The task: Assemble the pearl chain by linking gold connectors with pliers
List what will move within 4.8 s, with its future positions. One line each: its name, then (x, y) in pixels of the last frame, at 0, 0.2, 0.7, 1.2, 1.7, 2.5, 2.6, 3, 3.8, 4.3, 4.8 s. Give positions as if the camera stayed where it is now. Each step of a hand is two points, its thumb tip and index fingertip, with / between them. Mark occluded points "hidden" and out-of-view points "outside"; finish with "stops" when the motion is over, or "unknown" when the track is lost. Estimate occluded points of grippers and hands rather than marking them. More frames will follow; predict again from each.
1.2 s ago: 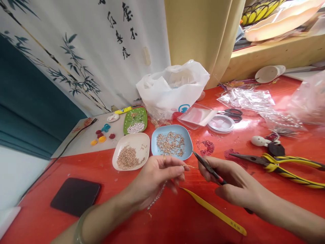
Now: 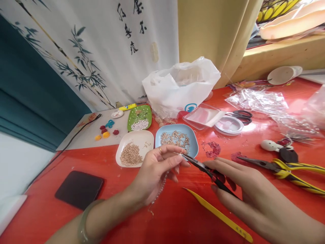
pearl chain with gold connectors: (165, 182) (164, 182) (165, 181) (165, 181) (165, 180) (169, 176) (169, 176) (171, 182) (178, 195) (182, 193) (195, 177)
black-handled small pliers: (213, 176) (214, 176) (215, 177) (216, 177) (216, 176) (219, 175) (220, 175) (217, 170) (225, 185) (227, 192) (227, 192)
left hand: (183, 157)/(183, 152) (183, 157)/(183, 152) (184, 158)/(184, 152) (184, 158)/(184, 152) (185, 158)/(184, 152) (188, 161)/(184, 155) (187, 160)/(181, 154) (185, 158)/(185, 149) (190, 168)/(195, 149) (196, 174)/(204, 162) (196, 179)/(201, 170)
right hand: (213, 181)/(199, 174) (218, 181)/(201, 178) (220, 183)/(197, 179) (217, 182)/(192, 174) (213, 181)/(197, 179) (216, 182)/(201, 178) (217, 181)/(204, 182) (220, 180)/(201, 163) (220, 187)/(212, 182) (205, 177)/(201, 188) (212, 176)/(207, 191)

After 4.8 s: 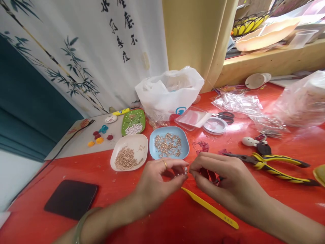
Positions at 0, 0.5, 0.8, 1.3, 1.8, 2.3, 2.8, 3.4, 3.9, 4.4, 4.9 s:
pearl chain with gold connectors: (185, 172) (184, 166) (181, 164) (171, 187) (168, 183) (159, 172) (167, 157) hidden hidden (163, 174) (165, 175)
yellow and black needle-nose pliers: (263, 163) (263, 163) (263, 163) (256, 160) (264, 152) (203, 156) (205, 157) (206, 167) (206, 167) (209, 165) (207, 161)
left hand: (186, 174)/(190, 166) (183, 168)/(188, 162) (180, 165)/(184, 162) (183, 165)/(184, 163) (179, 161)/(182, 158) (165, 147)/(167, 143) (170, 154)/(172, 148) (179, 165)/(186, 160) (184, 170)/(193, 167) (169, 150)/(172, 146) (170, 152)/(175, 149)
right hand: (199, 170)/(195, 183) (191, 165)/(189, 174) (222, 166)/(218, 162) (257, 178)/(259, 168) (279, 160)/(261, 165) (202, 168)/(191, 161) (209, 166)/(197, 158) (212, 166)/(205, 165) (214, 166)/(205, 164) (215, 170)/(205, 165) (219, 167)/(203, 159)

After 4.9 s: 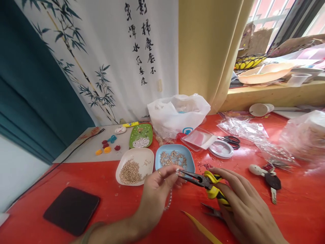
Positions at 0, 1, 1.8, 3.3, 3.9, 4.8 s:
pearl chain with gold connectors: (171, 195) hidden (176, 216) (178, 221) (179, 218) (185, 184)
yellow and black needle-nose pliers: (213, 186) (214, 199) (212, 197) (214, 191) (236, 176) (235, 176)
yellow tweezers: (205, 230) (205, 230) (205, 230) (205, 230) (205, 230) (209, 220)
left hand: (178, 171)/(182, 169) (195, 196)/(202, 198) (194, 192)/(200, 194) (194, 195)/(198, 196) (192, 190)/(193, 190) (187, 185)/(190, 183)
right hand: (225, 194)/(209, 183) (220, 196)/(211, 194) (221, 194)/(214, 196) (210, 196)/(208, 199) (236, 182)/(245, 181) (211, 213)/(208, 221)

